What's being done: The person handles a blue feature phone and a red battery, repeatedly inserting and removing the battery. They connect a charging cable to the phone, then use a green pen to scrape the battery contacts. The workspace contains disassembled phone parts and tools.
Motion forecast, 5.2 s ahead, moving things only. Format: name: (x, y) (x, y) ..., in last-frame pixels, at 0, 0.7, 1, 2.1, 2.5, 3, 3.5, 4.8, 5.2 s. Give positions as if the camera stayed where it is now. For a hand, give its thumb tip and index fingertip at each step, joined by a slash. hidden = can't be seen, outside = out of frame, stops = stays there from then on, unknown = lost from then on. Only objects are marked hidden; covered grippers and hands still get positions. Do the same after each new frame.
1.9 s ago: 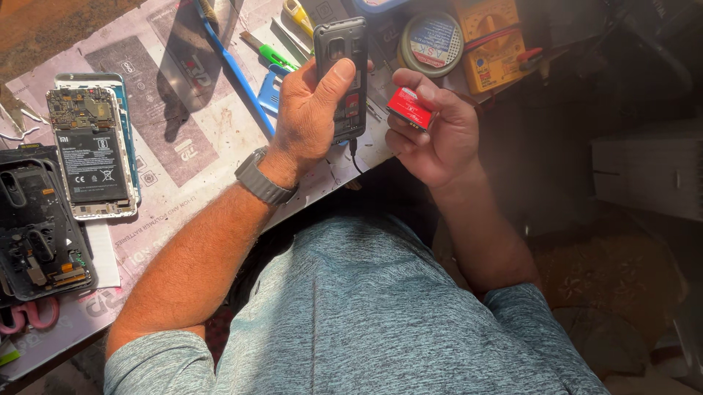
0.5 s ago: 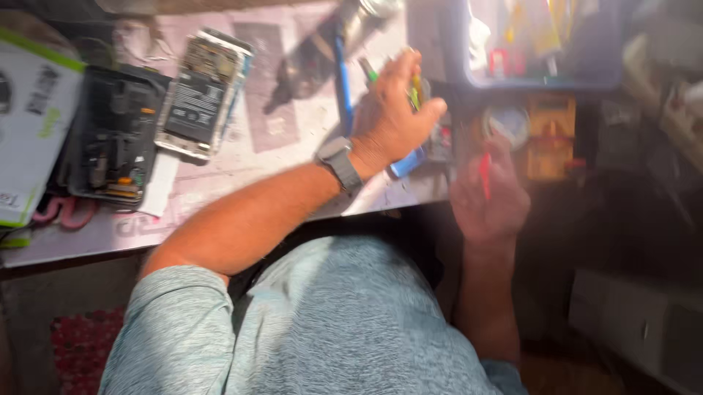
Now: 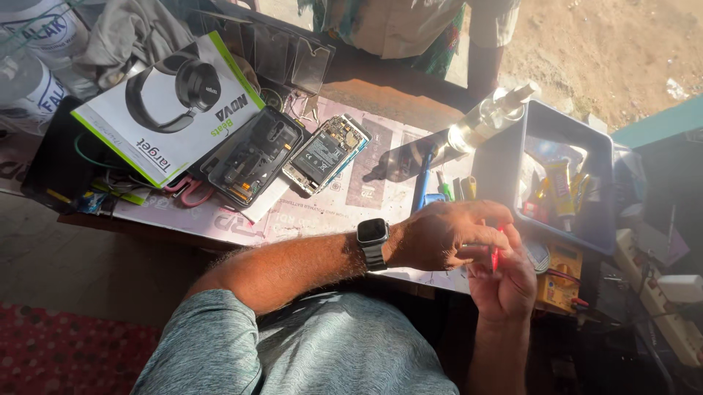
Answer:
red phone battery: (497, 252) (387, 134) (407, 146) (400, 177) (392, 181) (396, 212) (389, 219) (394, 207) (393, 206)
green utility knife: (445, 190) (445, 190) (445, 190) (405, 225) (434, 194) (497, 264) (481, 238) (473, 248) (470, 253)
left hand: (484, 262)/(506, 250) (400, 139)/(400, 132) (420, 152)/(431, 153) (414, 177)/(421, 174) (410, 184)/(407, 181) (402, 218)/(412, 216) (390, 222)/(392, 222) (391, 218)/(403, 222) (388, 216)/(399, 218)
right hand: (503, 248)/(497, 219) (493, 161)/(495, 156) (530, 156)/(528, 154) (438, 218)/(444, 185) (458, 188)/(474, 179) (454, 240)/(450, 229) (457, 231)/(438, 210) (441, 226)/(434, 212) (436, 217)/(412, 216)

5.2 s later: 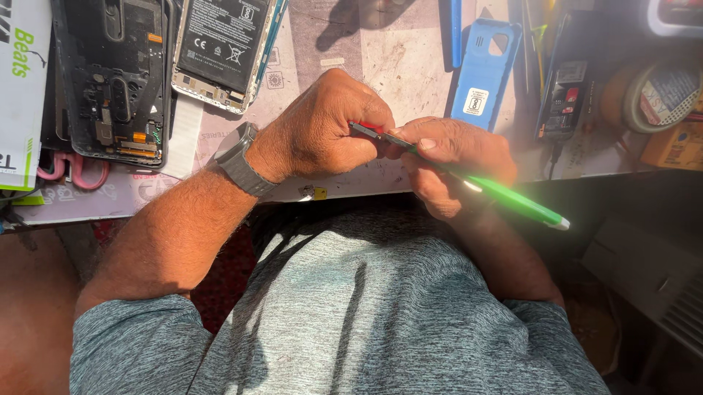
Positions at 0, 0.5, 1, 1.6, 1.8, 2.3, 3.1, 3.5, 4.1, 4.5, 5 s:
green utility knife: (487, 187) (489, 181) (497, 179) stops
right hand: (433, 144)/(398, 145) (425, 149)/(421, 132) (425, 154)/(433, 129) (426, 157)/(433, 135) (425, 153)/(435, 134) stops

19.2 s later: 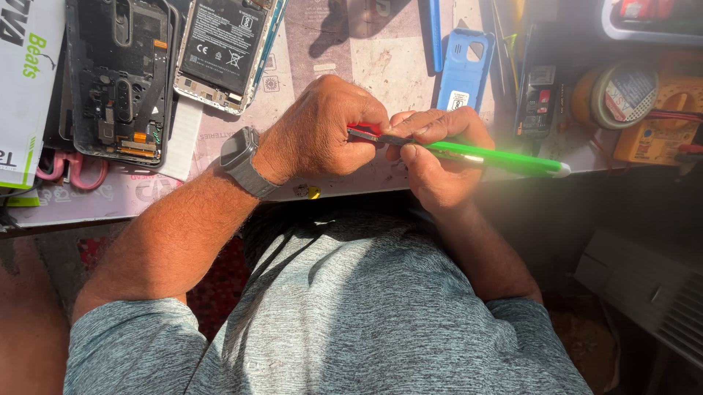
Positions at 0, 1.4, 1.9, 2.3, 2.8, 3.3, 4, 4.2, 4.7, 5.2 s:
red phone battery: (365, 132) (363, 135) (363, 136) (365, 133) (365, 127) (365, 128) (298, 77) (310, 64) (351, 125) (350, 132)
green utility knife: (484, 156) (487, 159) (482, 172) (495, 186) (476, 187) (475, 188) (405, 182) (505, 160) (507, 137) (484, 138)
left hand: (364, 144)/(376, 137) (362, 146)/(372, 139) (363, 146)/(372, 140) (364, 141)/(371, 139) (367, 134)/(373, 135) (364, 131)/(372, 136) (323, 78)/(340, 77) (336, 88)/(340, 62) (368, 119)/(361, 105) (367, 144)/(360, 117)
right hand: (409, 147)/(427, 134) (414, 147)/(434, 135) (408, 153)/(425, 139) (440, 148)/(433, 129) (431, 148)/(411, 138) (421, 157)/(417, 139) (375, 136)/(367, 123) (393, 117)/(418, 100) (414, 126)/(432, 106) (393, 135)/(409, 115)

